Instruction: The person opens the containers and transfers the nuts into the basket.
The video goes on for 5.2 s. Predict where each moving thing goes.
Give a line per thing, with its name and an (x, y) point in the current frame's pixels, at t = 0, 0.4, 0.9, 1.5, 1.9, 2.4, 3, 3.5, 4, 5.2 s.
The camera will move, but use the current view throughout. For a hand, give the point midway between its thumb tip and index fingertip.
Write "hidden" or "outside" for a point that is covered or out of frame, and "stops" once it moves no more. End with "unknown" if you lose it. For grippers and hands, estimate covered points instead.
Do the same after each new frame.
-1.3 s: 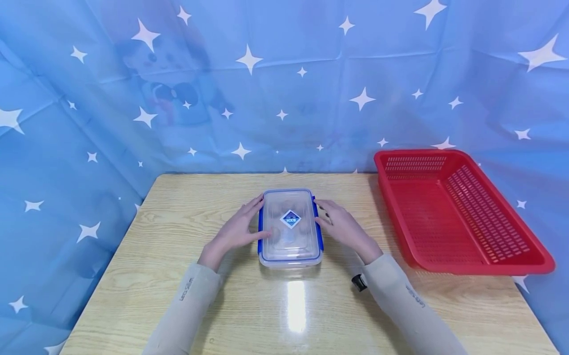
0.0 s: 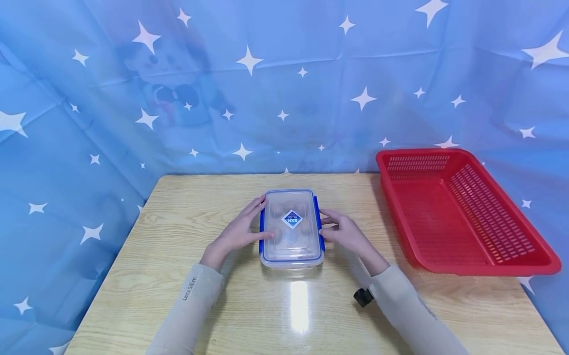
right hand: (327, 220) (329, 226) (328, 223) (325, 220) (326, 219) (330, 219) (332, 218) (331, 216) (324, 224) (321, 233)

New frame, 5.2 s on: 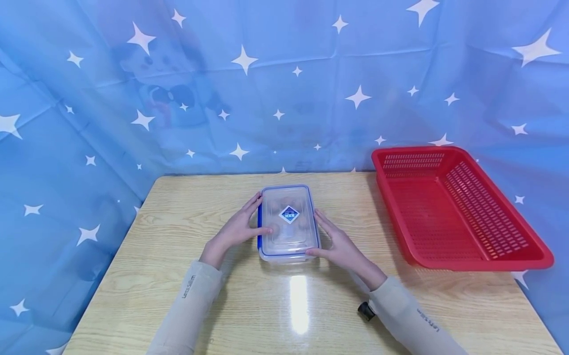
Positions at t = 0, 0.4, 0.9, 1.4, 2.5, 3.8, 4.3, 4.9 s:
left hand: (275, 213) (274, 213) (272, 213) (270, 213) (267, 215) (262, 215) (270, 222) (272, 221)

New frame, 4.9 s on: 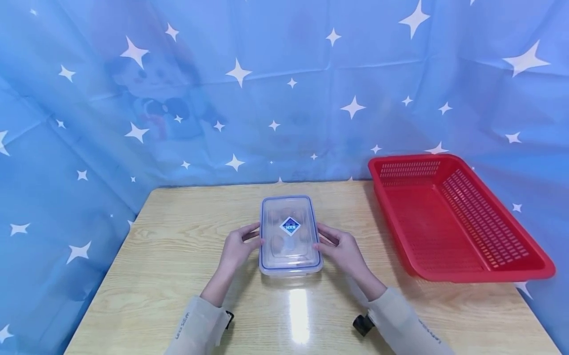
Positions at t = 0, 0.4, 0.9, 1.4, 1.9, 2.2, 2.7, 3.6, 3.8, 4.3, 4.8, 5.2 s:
clear plastic lid with blue trim: (290, 232) (289, 227) (287, 221) (286, 215) (281, 204) (278, 199) (278, 201) (273, 203) (271, 203) (261, 205) (253, 208) (241, 212)
left hand: (269, 232) (267, 228) (264, 221) (262, 213) (255, 204) (250, 199) (247, 203) (243, 210) (239, 211) (231, 216) (223, 221) (211, 224)
right hand: (323, 234) (322, 230) (321, 224) (322, 217) (321, 207) (321, 203) (325, 200) (315, 211) (312, 213) (301, 218) (290, 223) (277, 227)

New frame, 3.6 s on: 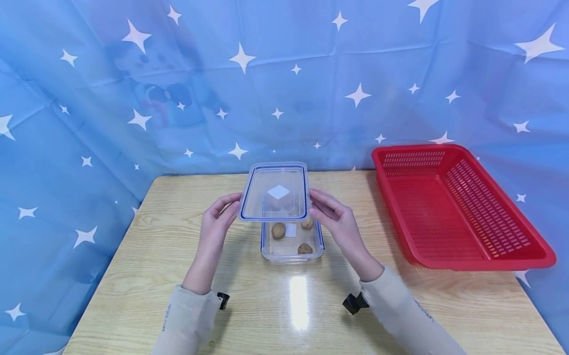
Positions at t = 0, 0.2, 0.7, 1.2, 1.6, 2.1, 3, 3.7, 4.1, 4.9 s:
clear plastic lid with blue trim: (276, 192) (274, 192) (264, 194) (257, 197) (245, 200) (222, 206) (202, 220) (203, 225) stops
left hand: (246, 199) (243, 200) (234, 205) (226, 209) (214, 213) (193, 217) (174, 228) (177, 233) (178, 233) (179, 226)
right hand: (318, 201) (315, 203) (304, 208) (293, 212) (280, 216) (255, 223) (228, 231) (227, 235) (226, 237) (226, 231)

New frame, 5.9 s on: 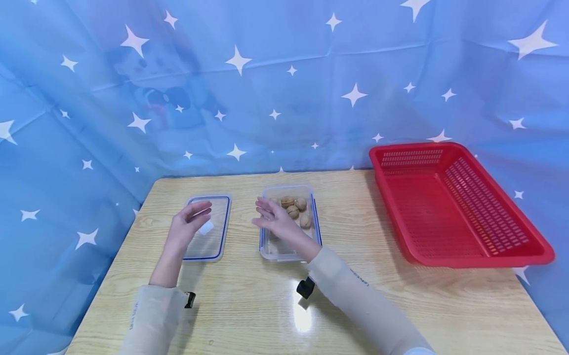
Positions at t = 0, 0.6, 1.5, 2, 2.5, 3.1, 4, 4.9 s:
walnut: (277, 230) (277, 230) (277, 230) (273, 230) (273, 232) (271, 232) (271, 228) (279, 198)
left hand: (215, 208) (249, 212) (271, 228) (273, 230) stops
right hand: (262, 208) (282, 209) (282, 221) (281, 226) (281, 230) (279, 228) (277, 225) (287, 196)

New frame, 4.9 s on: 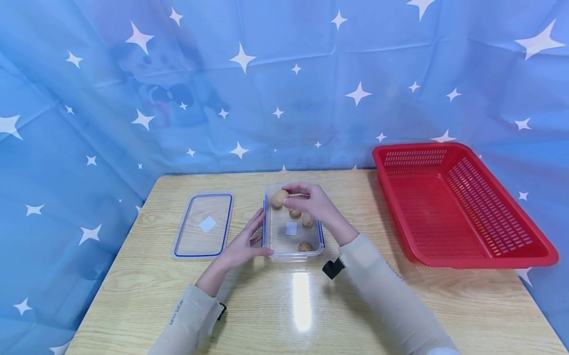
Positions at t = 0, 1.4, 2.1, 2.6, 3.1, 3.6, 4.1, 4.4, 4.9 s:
walnut: (282, 196) (315, 158) (352, 137) (382, 129) (403, 131) (413, 140) (414, 155) (412, 169) (407, 184)
right hand: (290, 194) (324, 156) (361, 134) (391, 126) (412, 130) (423, 138) (423, 152) (420, 167) (415, 184)

